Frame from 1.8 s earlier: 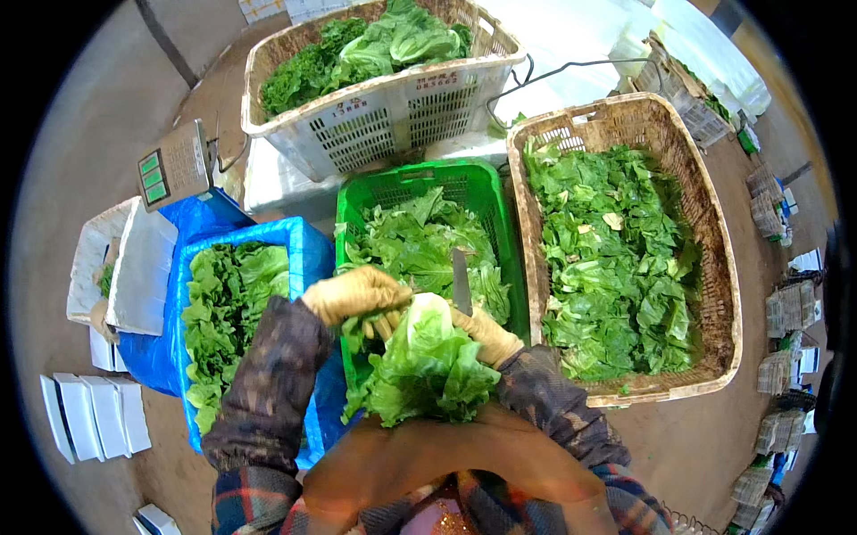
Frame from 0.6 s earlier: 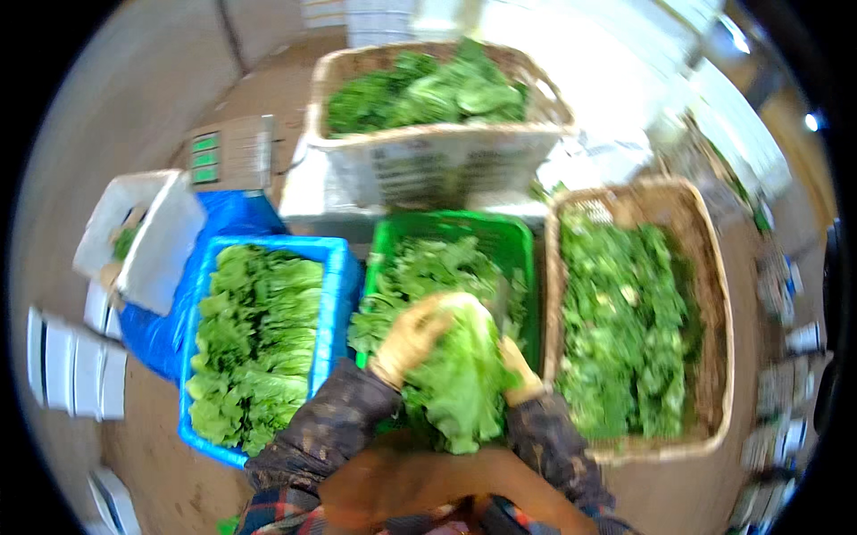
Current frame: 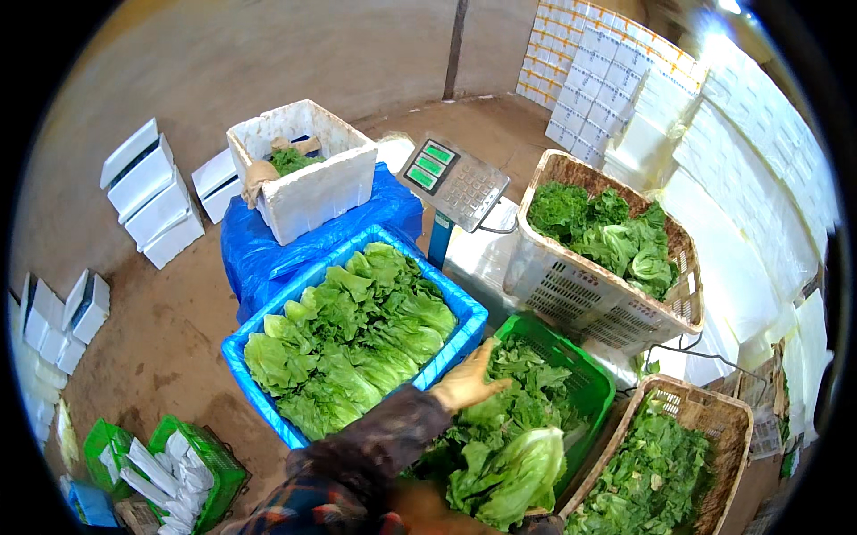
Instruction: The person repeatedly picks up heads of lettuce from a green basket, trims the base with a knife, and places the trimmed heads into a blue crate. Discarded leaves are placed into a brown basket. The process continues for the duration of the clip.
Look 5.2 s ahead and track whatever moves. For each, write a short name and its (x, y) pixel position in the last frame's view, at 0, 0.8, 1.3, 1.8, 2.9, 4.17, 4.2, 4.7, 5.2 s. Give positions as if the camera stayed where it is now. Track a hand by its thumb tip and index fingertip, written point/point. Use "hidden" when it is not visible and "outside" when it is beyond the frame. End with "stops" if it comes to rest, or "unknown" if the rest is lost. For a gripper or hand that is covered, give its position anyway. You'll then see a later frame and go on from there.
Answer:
steel trimming knife: (574, 425) (590, 417) (363, 351) (274, 356) (275, 426) (589, 491) (597, 490) (627, 483) (557, 431)
head of green lettuce: (512, 475) (528, 401) (321, 400) (234, 399) hidden hidden hidden hidden hidden
head of green lettuce: hidden hidden hidden hidden hidden hidden hidden (655, 399) (516, 414)
left hand: (511, 387)/(490, 337) (502, 444)/(504, 412) (352, 430)/(337, 407) (256, 411)/(229, 403) (274, 387)/(257, 370) (689, 390)/(690, 379) (689, 390)/(690, 380) (653, 369)/(653, 353) (514, 409)/(524, 348)
right hand: (533, 451)/(522, 439) (558, 424)/(587, 397) (346, 377)/(350, 359) (285, 373)/(281, 347) (303, 432)/(296, 412) (590, 499)/(581, 484) (598, 499)/(589, 483) (611, 479)/(637, 469) (524, 436)/(532, 425)

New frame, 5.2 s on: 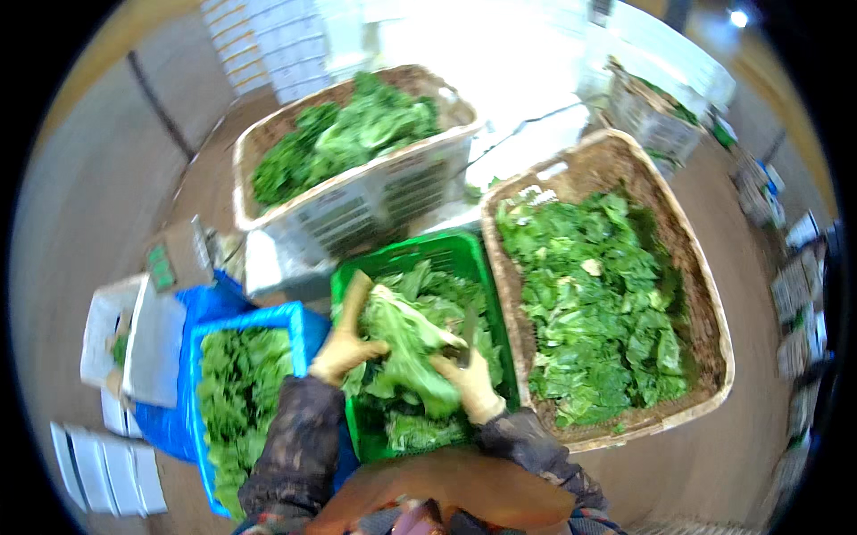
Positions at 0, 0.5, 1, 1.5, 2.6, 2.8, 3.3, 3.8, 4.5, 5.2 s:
steel trimming knife: (467, 334) (460, 368) (414, 396) (492, 321) (456, 328) (439, 320) (471, 314) (489, 318) (376, 330) (421, 392)
head of green lettuce: (406, 345) (389, 386) (405, 423) (443, 387) (363, 339) (380, 346) (365, 346) (353, 351) (339, 349) (283, 331)
left hand: (394, 343)/(366, 281) (377, 396)/(349, 337) (415, 438)/(400, 382) (422, 361)/(397, 292) (341, 369)/(339, 356) (358, 371)/(356, 359) (369, 388)/(356, 363) (350, 369)/(345, 366) (359, 383)/(319, 335) (277, 338)/(280, 314)
right hand: (432, 360)/(439, 343) (457, 368)/(456, 349) (451, 391)/(440, 373) (470, 347)/(462, 334) (443, 353)/(456, 312) (418, 343)/(423, 338) (450, 341)/(454, 317) (463, 340)/(489, 294) (357, 355)/(359, 326) (411, 404)/(413, 393)

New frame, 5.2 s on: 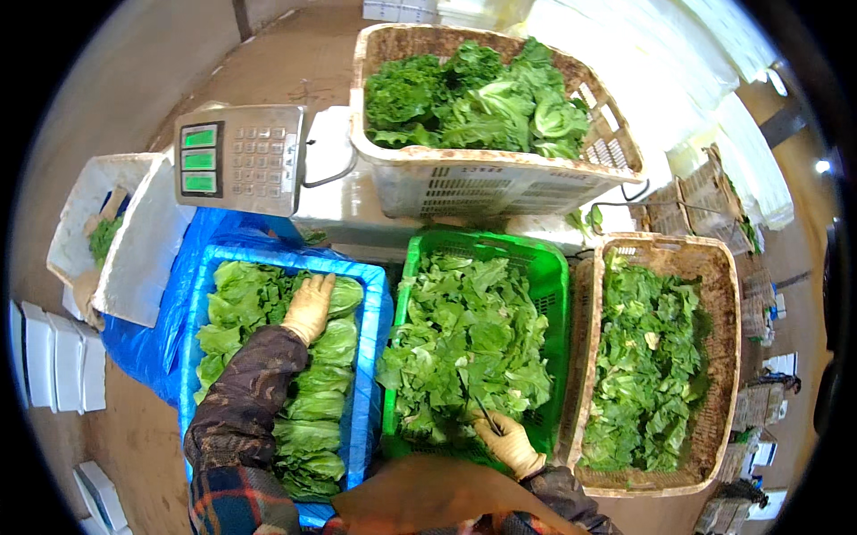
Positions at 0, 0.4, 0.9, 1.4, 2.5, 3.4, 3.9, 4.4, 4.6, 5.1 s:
steel trimming knife: (487, 417) hidden hidden hidden (560, 385) (577, 364) (559, 360) (579, 344) (587, 337) (595, 338)
head of green lettuce: hidden hidden (676, 301) (661, 286) (495, 437) (514, 364) (480, 351) (519, 365) (508, 375) (529, 338)
left hand: (318, 302)/(331, 274) (303, 311)/(308, 273) (670, 305)/(680, 267) (630, 266)/(643, 260) (518, 428)/(495, 361) (480, 381)/(477, 357) (452, 363)/(455, 341) (488, 355)/(501, 343) (472, 381)/(480, 359) (503, 417)/(493, 359)
right hand: (477, 428)/(476, 414) (561, 411)/(570, 387) (681, 326)/(689, 307) (661, 293)/(670, 274) (542, 406)/(541, 378) (548, 384)/(560, 345) (548, 379)/(545, 374) (570, 375)/(582, 339) (568, 357)/(567, 341) (560, 354)/(569, 326)

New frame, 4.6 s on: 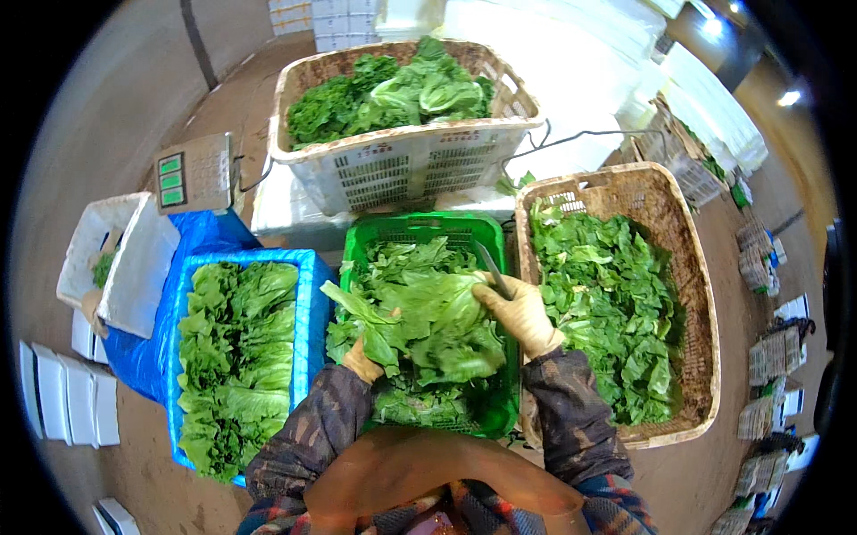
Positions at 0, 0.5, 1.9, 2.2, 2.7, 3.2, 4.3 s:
steel trimming knife: (494, 272) (486, 262) (252, 272) (303, 263) (492, 384) (557, 360) (495, 329)
head of green lettuce: (422, 318) (422, 273) (286, 317) hidden hidden hidden hidden
left hand: (388, 326)/(401, 311) (413, 354)/(379, 286) (279, 317)/(283, 302) (274, 325)/(282, 302) (471, 250)/(485, 218) (631, 261)/(636, 246) (436, 341)/(419, 295)
right hand: (475, 292)/(477, 280) (452, 281)/(460, 257) (255, 292)/(262, 290) (293, 286)/(299, 291) (475, 409)/(461, 395) (550, 359)/(543, 349) (478, 359)/(484, 327)

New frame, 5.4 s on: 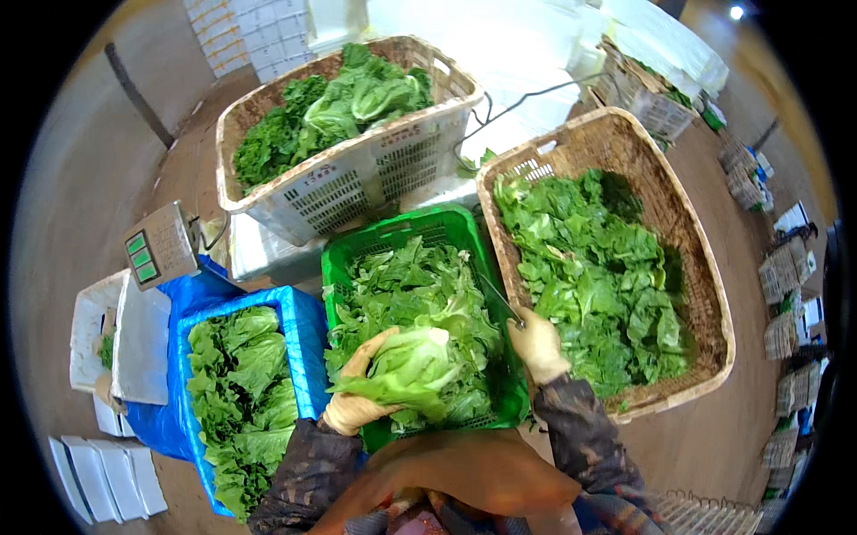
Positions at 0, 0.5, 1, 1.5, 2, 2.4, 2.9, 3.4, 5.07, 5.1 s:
steel trimming knife: (502, 302) (531, 313) (477, 328) (477, 282) (323, 329) (246, 351) hidden hidden (400, 348) (395, 349)
head of green lettuce: (402, 370) (471, 369) (467, 312) (398, 367) (261, 420) (286, 402) hidden hidden hidden hidden
left hand: (416, 396)/(396, 333) (405, 343)/(418, 328) (450, 377)/(405, 303) (410, 400)/(376, 331) (272, 439)/(248, 413) (288, 375)/(276, 356) (293, 348)/(280, 318) (614, 258)/(604, 226) (391, 385)/(349, 340) (392, 386)/(351, 342)
right hand: (513, 320)/(514, 308) (508, 349)/(487, 340) (458, 350)/(492, 279) (474, 307)/(478, 289) (274, 380)/(250, 357) (265, 341)/(257, 333) (484, 308)/(476, 278) (621, 254)/(624, 232) (431, 348)/(421, 323) (423, 350)/(414, 325)

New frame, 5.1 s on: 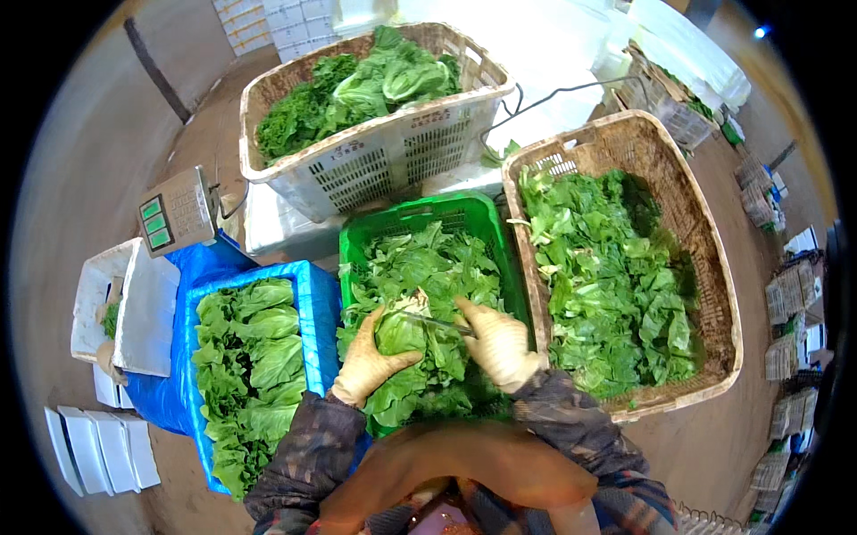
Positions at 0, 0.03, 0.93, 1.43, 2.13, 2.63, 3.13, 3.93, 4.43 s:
steel trimming knife: (435, 322) (430, 322) (479, 291) (534, 285) (484, 297) (476, 272) (545, 247) (497, 279) (541, 278)
head of green lettuce: (408, 361) (408, 359) (433, 355) (456, 298) (422, 319) (382, 294) (366, 297) (385, 317) (475, 305)
left hand: (420, 358)/(383, 305) (421, 359)/(385, 308) (452, 366)/(402, 294) (422, 351)/(410, 313) (389, 317)/(390, 325) (356, 314)/(351, 304) (344, 323)/(348, 323) (357, 317)/(367, 312) (395, 348)/(392, 334)
right hand: (467, 327)/(462, 300) (459, 327)/(455, 300) (462, 320)/(468, 301) (510, 296)/(491, 296) (470, 317)/(475, 305) (461, 299)/(466, 287) (507, 258)/(496, 266) (483, 304)/(507, 268) (496, 305)/(505, 272)

